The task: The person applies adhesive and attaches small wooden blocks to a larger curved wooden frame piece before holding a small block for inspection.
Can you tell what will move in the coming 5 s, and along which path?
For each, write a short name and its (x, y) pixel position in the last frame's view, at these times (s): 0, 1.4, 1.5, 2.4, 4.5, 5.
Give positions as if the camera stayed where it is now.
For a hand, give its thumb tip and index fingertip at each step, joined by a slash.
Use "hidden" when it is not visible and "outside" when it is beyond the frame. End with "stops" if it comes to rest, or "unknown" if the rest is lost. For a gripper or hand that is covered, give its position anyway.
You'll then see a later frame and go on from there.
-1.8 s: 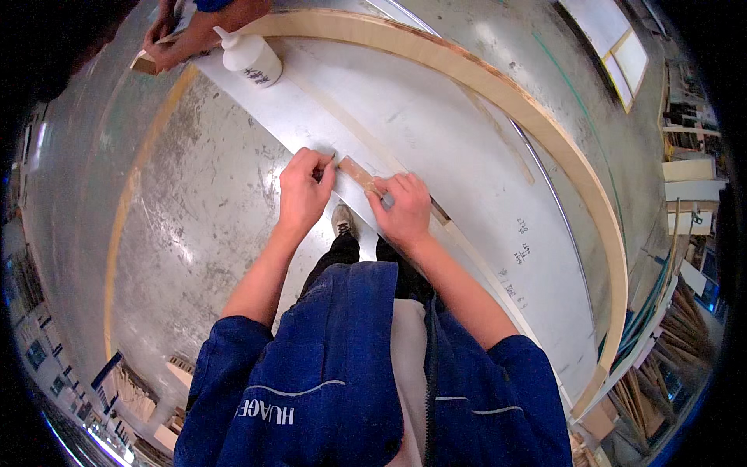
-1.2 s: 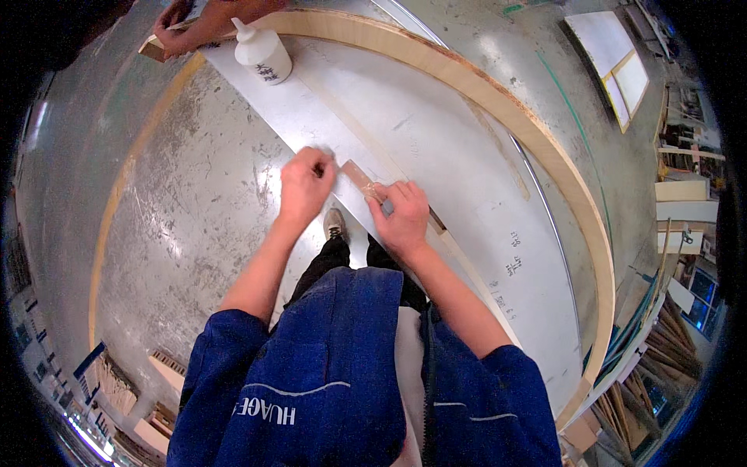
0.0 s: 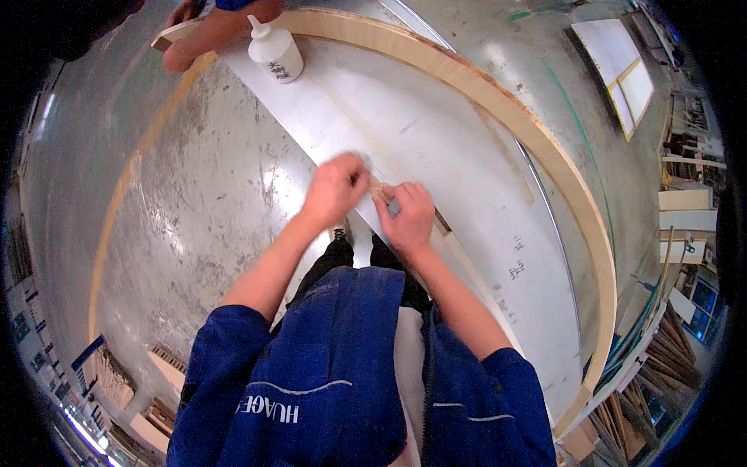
small wooden block: (377, 189) (375, 142) (371, 144) (352, 154) hidden hidden
small dark metal blade: (358, 174) (236, 228) (241, 203) hidden (322, 125) (330, 131)
left hand: (363, 177)/(358, 175) (238, 231)/(235, 233) (243, 205)/(240, 208) (319, 132)/(310, 132) (323, 124)/(314, 130) (329, 130)/(319, 134)
right hand: (378, 200)/(385, 193) (379, 157)/(386, 152) (377, 161)/(383, 155) (364, 172)/(366, 167) unknown

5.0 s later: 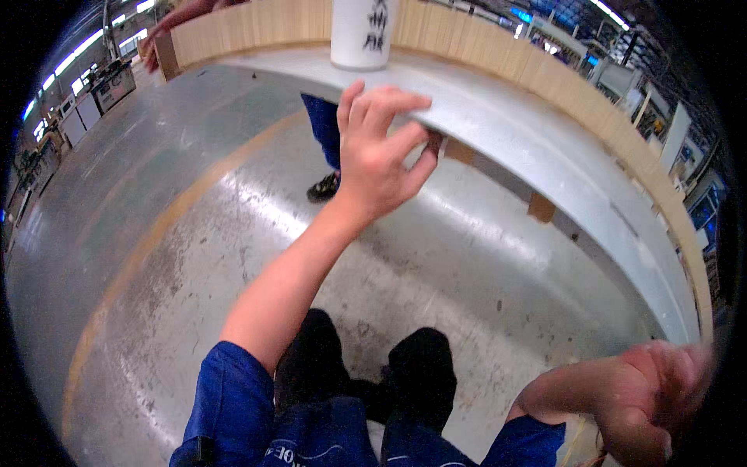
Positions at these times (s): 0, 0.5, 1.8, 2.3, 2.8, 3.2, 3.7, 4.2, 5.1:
small wooden block: hidden (561, 149) (548, 150) (544, 146) (548, 139) (523, 132) (548, 152) (536, 141) (542, 145)
small dark metal blade: (432, 139) hidden hidden hidden hidden (367, 160) (44, 234) hidden (41, 208)

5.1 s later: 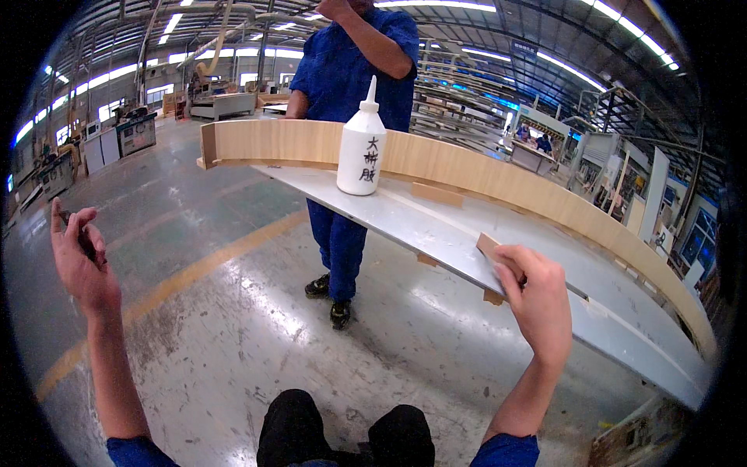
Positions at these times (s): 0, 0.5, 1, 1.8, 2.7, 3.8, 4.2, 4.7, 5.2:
small dark metal blade: (82, 238) (86, 241) (126, 240) (106, 263) (56, 261) (66, 261) (98, 260) (279, 263) (346, 292)
left hand: (71, 221)/(64, 198) (77, 224)/(63, 196) (118, 225)/(119, 210) (97, 242)/(73, 217) (37, 252)/(37, 228) (48, 251)/(60, 228) (85, 244)/(97, 239) (278, 264)/(283, 262) (355, 295)/(358, 291)

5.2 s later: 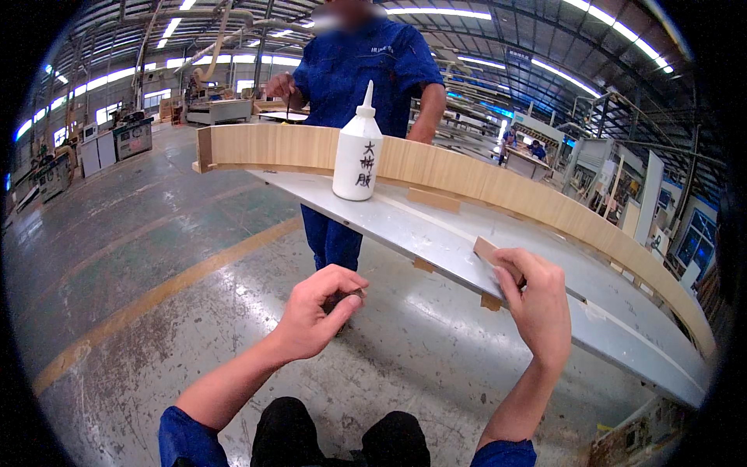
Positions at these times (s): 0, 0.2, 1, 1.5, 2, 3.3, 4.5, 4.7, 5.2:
small dark metal blade: (345, 297) (366, 301) (413, 274) (415, 275) (415, 276) (417, 280) (418, 278) (427, 280) (420, 277)
left hand: (354, 300)/(357, 296) (375, 303)/(373, 299) (412, 283)/(410, 280) (413, 283)/(412, 279) (413, 283)/(413, 280) (419, 287)/(415, 283) (416, 284)/(414, 281) (425, 286)/(423, 282) (417, 286)/(417, 280)

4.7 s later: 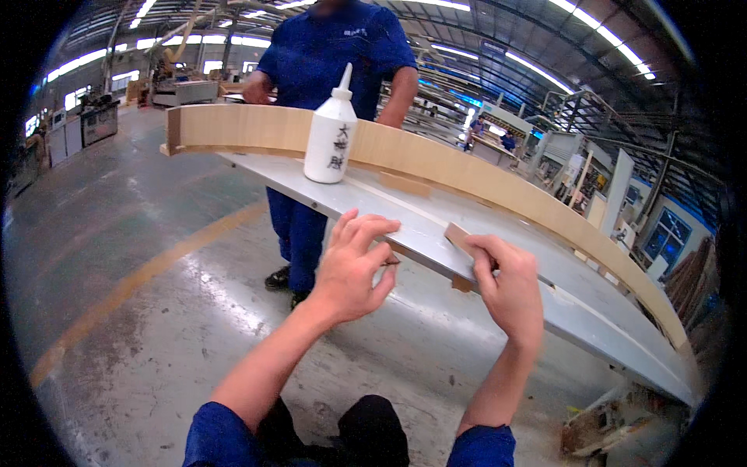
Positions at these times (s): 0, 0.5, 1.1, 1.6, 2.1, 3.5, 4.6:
small wooden block: (462, 241) (457, 237) (455, 236) (453, 236) (452, 238) (445, 235) (420, 222)
right hand: (477, 255)/(472, 244) (469, 256)/(469, 242) (471, 253)/(467, 238) (471, 250)/(466, 234) (470, 250)/(465, 235) (464, 251)/(460, 233) (432, 233)/(437, 232)

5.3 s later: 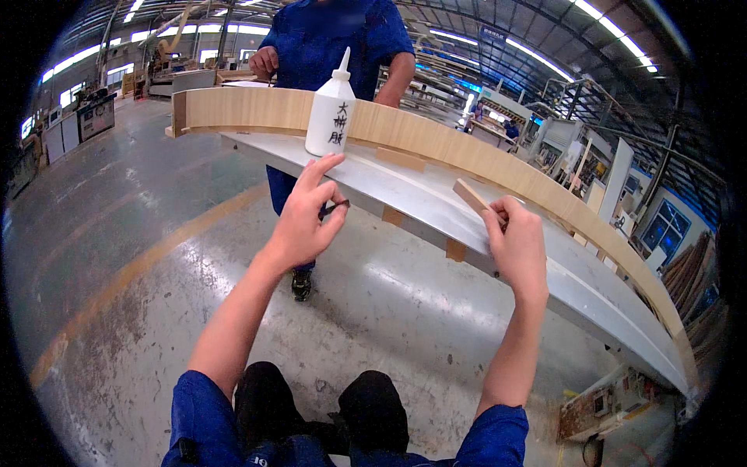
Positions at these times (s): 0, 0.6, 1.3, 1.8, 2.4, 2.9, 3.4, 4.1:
small wooden block: (475, 201) (470, 213) (469, 214) (465, 217) (476, 236) (422, 226) (374, 306) (418, 283)
small dark metal blade: (336, 207) (357, 230) (338, 204) (341, 198) (326, 213) (225, 308) (144, 401) hidden
left hand: (339, 206)/(332, 206) (354, 236)/(355, 233) (337, 209)/(334, 207) (341, 203)/(339, 199) (333, 220)/(332, 209) (317, 304)/(317, 296) (148, 391)/(152, 399) (187, 409)/(182, 387)
right hand: (488, 212)/(494, 212) (484, 223)/(491, 223) (479, 223)/(487, 223) (476, 227)/(484, 227) (481, 247)/(492, 247) (430, 234)/(434, 245) (388, 311)/(385, 315) (431, 286)/(424, 286)

